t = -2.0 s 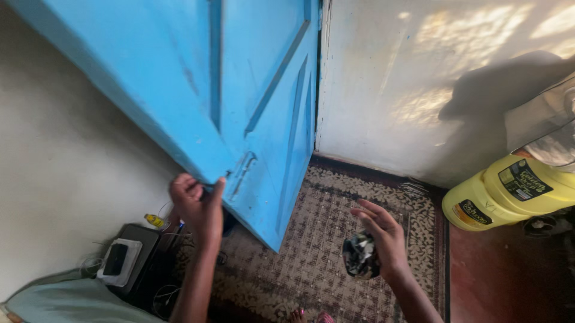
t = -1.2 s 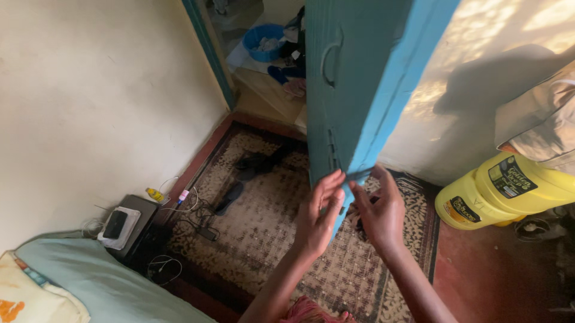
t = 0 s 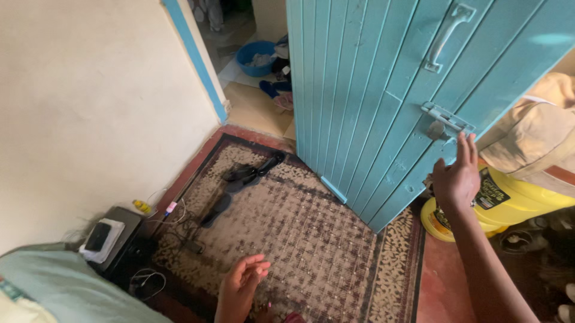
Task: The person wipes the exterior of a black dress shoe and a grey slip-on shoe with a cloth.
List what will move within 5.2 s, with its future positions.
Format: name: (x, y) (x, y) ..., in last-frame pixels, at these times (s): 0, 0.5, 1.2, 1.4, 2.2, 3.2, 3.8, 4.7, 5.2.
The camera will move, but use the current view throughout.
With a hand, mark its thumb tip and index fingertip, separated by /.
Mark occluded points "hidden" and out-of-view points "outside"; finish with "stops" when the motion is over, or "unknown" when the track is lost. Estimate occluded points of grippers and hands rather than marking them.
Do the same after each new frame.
blue wooden door: (391, 94) (371, 114) stops
patterned cloth: (429, 186) (412, 214) (392, 248) (379, 256) (330, 262) (242, 216) (255, 223) (255, 214) (261, 211)
grey slip-on shoe: (217, 209) (217, 209) (217, 209) (217, 209) (217, 209) (217, 209) (209, 231) (212, 222) (226, 226)
grey slip-on shoe: (241, 183) (241, 183) (241, 183) (241, 183) (241, 183) (241, 183) (241, 183) (228, 206) (214, 195)
left hand: (258, 264)/(261, 255) (248, 272)/(251, 264) (210, 275)/(217, 266) (194, 274)/(202, 265) (152, 276)/(159, 273) (169, 213)/(173, 210) (202, 241)/(203, 242) (214, 233)/(214, 223) (228, 217)/(229, 216)
right hand: (442, 162)/(464, 135) (417, 180)/(431, 162) (394, 214)/(409, 194) (379, 218)/(393, 199) (324, 229)/(334, 212) (239, 197)/(240, 186) (237, 220)/(238, 216) (244, 212)/(243, 216) (220, 199)/(219, 199)

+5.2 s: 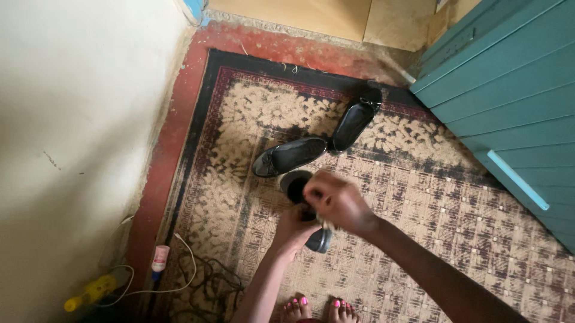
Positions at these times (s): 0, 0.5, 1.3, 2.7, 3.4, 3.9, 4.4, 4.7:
patterned cloth: (364, 180) (363, 168) outside hidden outside outside outside outside
black dress shoe with bow: (289, 157) (290, 153) outside hidden outside outside outside outside
black dress shoe with bow: (355, 121) (356, 120) outside hidden outside outside outside outside
grey slip-on shoe: (316, 237) (302, 263) (298, 258) outside (511, 318) (479, 281) (475, 260) (475, 260)
grey slip-on shoe: (301, 193) (292, 220) outside hidden outside outside (424, 243) (424, 243)
left hand: (323, 225)/(320, 217) (303, 247)/(297, 232) (404, 314)/(391, 279) outside outside outside outside outside
right hand: (311, 194)/(308, 195) (325, 167)/(335, 167) outside unknown

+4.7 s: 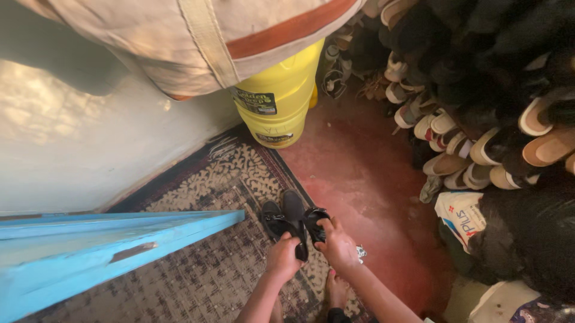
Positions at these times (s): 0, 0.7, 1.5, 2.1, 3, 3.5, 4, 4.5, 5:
patterned cloth: (359, 254) (371, 285) outside outside outside outside outside outside outside
black dress shoe with bow: (286, 233) (277, 288) outside outside outside outside outside outside outside
black dress shoe with bow: (317, 224) outside hidden hidden hidden hidden hidden hidden hidden
left hand: (304, 263)/(300, 246) outside unknown
right hand: (318, 248)/(320, 226) (317, 322)/(315, 298) outside outside outside outside outside outside unknown

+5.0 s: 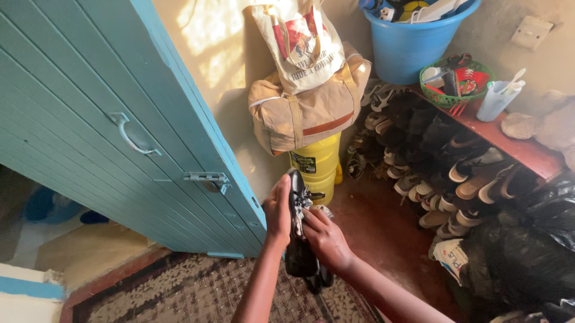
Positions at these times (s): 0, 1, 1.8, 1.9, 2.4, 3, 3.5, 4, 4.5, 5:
patterned cloth: (310, 215) (325, 206) (294, 209) (291, 220) (287, 219) (297, 206) (299, 207) (298, 237) (307, 229) (324, 272)
black dress shoe with bow: (299, 224) (289, 201) (282, 205) (273, 215) (278, 214) (295, 240) (296, 237) (282, 218) (298, 196) (292, 223)
left hand: (286, 179)/(298, 183) (284, 158)/(289, 154) (256, 183)/(280, 178) (238, 184)/(266, 180) (250, 183)/(272, 182) (264, 188)/(276, 185) (268, 184)/(281, 184) (255, 178)/(265, 172) (319, 187)/(312, 168) (267, 175)/(287, 172)
right hand: (308, 235)/(303, 225) (335, 207)/(338, 190) (287, 210)/(284, 203) (295, 227)/(293, 222) (290, 237)/(282, 223) (291, 232)/(287, 219) (292, 229)/(289, 215) (300, 241)/(291, 231) (305, 257)/(304, 251) (300, 227)/(314, 240)

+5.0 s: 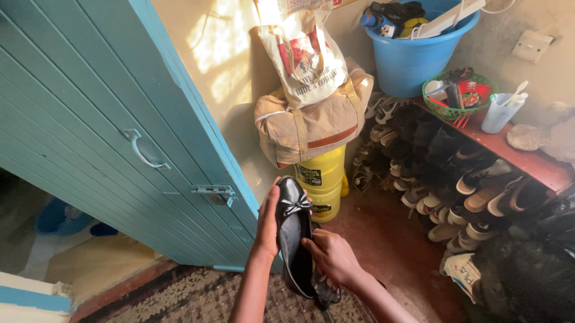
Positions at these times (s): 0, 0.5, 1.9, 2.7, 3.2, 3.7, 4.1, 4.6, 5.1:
patterned cloth: (327, 285) (319, 279) (306, 197) (321, 208) (306, 210) (307, 212) (306, 217) (313, 232) (349, 213)
black dress shoe with bow: (296, 235) (293, 210) (284, 226) (293, 231) (282, 233) (280, 236) (277, 240) (289, 227) (299, 232)
left hand: (271, 188)/(291, 184) (288, 223)/(288, 216) (277, 216)/(292, 215) (282, 220)/(300, 214) (283, 222)/(299, 218) (284, 223)/(298, 219) (285, 222)/(299, 220) (279, 221)/(296, 221) (279, 218)/(299, 216)
right hand: (304, 239)/(317, 253) (307, 236)/(314, 251) (307, 207)/(301, 197) (325, 207)/(319, 203) (310, 233)/(302, 222) (306, 234)/(301, 229) (307, 237)/(300, 230) (313, 249)/(305, 243) (352, 202)/(352, 198)

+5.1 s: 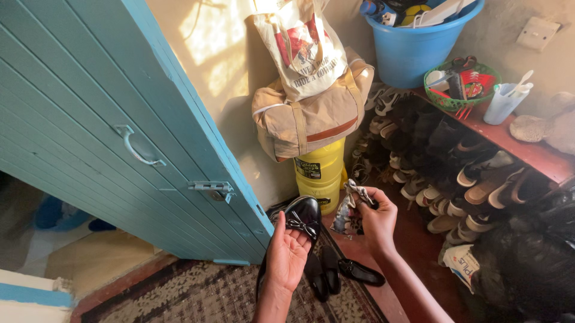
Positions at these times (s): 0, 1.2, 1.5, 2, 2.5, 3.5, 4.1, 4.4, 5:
patterned cloth: (351, 208) (313, 216) (316, 210) (313, 215) (315, 213) (293, 231) (339, 223) (338, 221) (307, 206)
black dress shoe with bow: (300, 229) (263, 260) (264, 259) (266, 263) (265, 263) (259, 278) (285, 224) (287, 225) (280, 225)
left hand: (280, 215)/(300, 212) (309, 239)/(311, 236) (311, 234)/(307, 242) (310, 240)/(314, 233) (314, 253)/(317, 233) (313, 252)/(314, 237) (313, 234)/(298, 215) (301, 223)/(294, 213) (282, 216)/(291, 216)
right hand: (355, 197)/(354, 193) (312, 232)/(305, 229) (318, 233)/(311, 226) (310, 229)/(305, 223) (318, 229)/(311, 221) (303, 239)/(288, 235) (335, 213)/(334, 209) (334, 213)/(333, 209) (302, 222)/(298, 206)

